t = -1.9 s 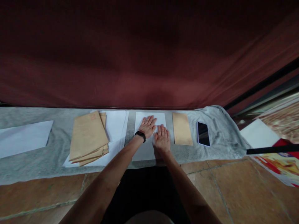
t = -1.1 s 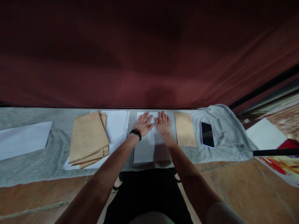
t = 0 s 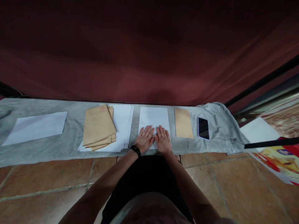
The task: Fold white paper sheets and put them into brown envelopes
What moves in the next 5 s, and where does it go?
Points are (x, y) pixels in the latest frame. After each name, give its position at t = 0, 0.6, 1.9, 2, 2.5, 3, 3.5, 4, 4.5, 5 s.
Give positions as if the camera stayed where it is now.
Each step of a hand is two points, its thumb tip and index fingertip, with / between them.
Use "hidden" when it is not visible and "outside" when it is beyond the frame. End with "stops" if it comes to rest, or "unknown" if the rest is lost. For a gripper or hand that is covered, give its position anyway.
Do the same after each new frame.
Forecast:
left hand: (153, 139)/(154, 130) (147, 146)/(148, 136) (148, 136)/(146, 127) (151, 132)/(151, 124) (146, 119)/(143, 113) (152, 118)/(153, 112) (149, 114)/(147, 109) (152, 119)/(153, 114) (152, 132)/(155, 125) (145, 151)/(146, 141)
right hand: (155, 137)/(156, 129) (162, 144)/(164, 135) (162, 136)/(164, 128) (159, 131)/(160, 124) (160, 122)/(164, 116) (156, 119)/(156, 113) (158, 114)/(161, 109) (154, 122)/(154, 117) (153, 146)/(152, 137) (165, 152)/(165, 142)

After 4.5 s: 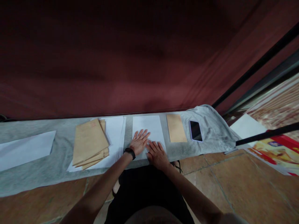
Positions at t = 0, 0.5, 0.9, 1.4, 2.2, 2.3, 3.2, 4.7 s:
white paper sheet: (148, 136) (148, 136) (148, 136) (148, 136) (148, 137) (148, 137) (146, 121) (148, 141)
left hand: (147, 140)/(149, 134) (140, 162)/(140, 151) (150, 156)/(151, 146) (146, 143)/(145, 134) (138, 137)/(135, 130) (136, 135)/(134, 130) (128, 125)/(124, 125) (145, 143)/(145, 134)
right hand: (148, 155)/(146, 146) (161, 160)/(160, 150) (151, 153)/(151, 144) (153, 140)/(153, 132) (161, 131)/(161, 128) (161, 132)/(160, 130) (165, 124)/(164, 124) (148, 142)/(149, 136)

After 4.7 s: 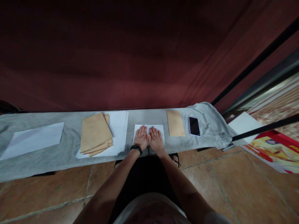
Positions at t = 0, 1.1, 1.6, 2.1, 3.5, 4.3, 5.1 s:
left hand: (146, 136)/(146, 128) (148, 138)/(149, 130) (143, 134)/(140, 127) (140, 139)/(135, 132) (146, 133)/(145, 126) (143, 132)/(142, 130) (139, 136)/(135, 126)
right hand: (149, 135)/(150, 129) (147, 134)/(148, 128) (153, 133)/(158, 126) (159, 138)/(164, 132) (153, 131)/(154, 125) (147, 144)/(148, 135) (155, 138)/(152, 139)

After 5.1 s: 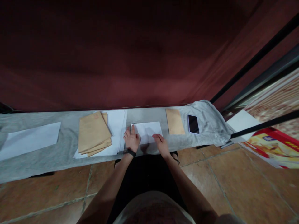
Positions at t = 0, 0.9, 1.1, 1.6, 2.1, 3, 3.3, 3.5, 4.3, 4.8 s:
left hand: (138, 134)/(134, 125) (146, 138)/(143, 130) (151, 142)/(149, 133) (144, 143)/(145, 135) (148, 153)/(152, 141) (143, 134)/(142, 132) (143, 134)/(140, 128) (143, 134)/(140, 128) (148, 136)/(147, 129) (155, 136)/(154, 129)
right hand: (155, 137)/(151, 137) (149, 131)/(150, 125) (146, 129)/(145, 124) (151, 126)/(151, 122) (160, 134)/(160, 137) (162, 134)/(161, 136) (161, 134)/(161, 135) (161, 134)/(161, 135) (151, 137)/(154, 129) (158, 137)/(159, 130)

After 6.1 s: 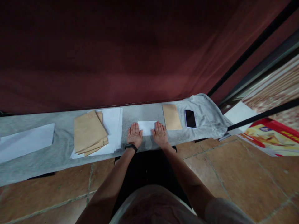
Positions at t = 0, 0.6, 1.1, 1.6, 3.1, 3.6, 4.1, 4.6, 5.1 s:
left hand: (140, 131)/(137, 124) (140, 134)/(137, 124) (142, 125)/(136, 121) (139, 133)/(139, 124) (155, 130)/(157, 123) (153, 141)/(156, 132) (152, 145)/(154, 137) (151, 147)/(151, 136) (149, 149)/(144, 136)
right hand: (153, 131)/(156, 123) (146, 138)/(149, 128) (153, 124)/(149, 122) (157, 132)/(158, 126) (156, 137)/(156, 130) (157, 137)/(156, 130) (148, 134)/(146, 129) (154, 131)/(153, 124) (157, 134)/(156, 127)

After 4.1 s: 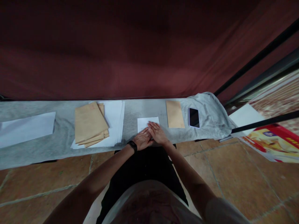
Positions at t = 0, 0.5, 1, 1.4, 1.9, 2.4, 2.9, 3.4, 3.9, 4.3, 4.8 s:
left hand: (153, 141)/(155, 133) (152, 143)/(153, 132) (150, 145)/(145, 132) (157, 137)/(155, 128) (158, 130)/(157, 121) (150, 129)/(146, 120) (150, 129)/(146, 120) (150, 129)/(145, 120) (142, 130)/(139, 122) (151, 139)/(150, 130) (156, 138)/(155, 129)
right hand: (150, 130)/(147, 125) (156, 127)/(155, 120) (158, 130)/(158, 123) (156, 138)/(155, 129) (156, 136)/(156, 128) (156, 134)/(157, 126) (152, 125)/(154, 117) (152, 131)/(153, 123) (154, 133)/(157, 125) (155, 134)/(158, 125) (158, 138)/(157, 130)

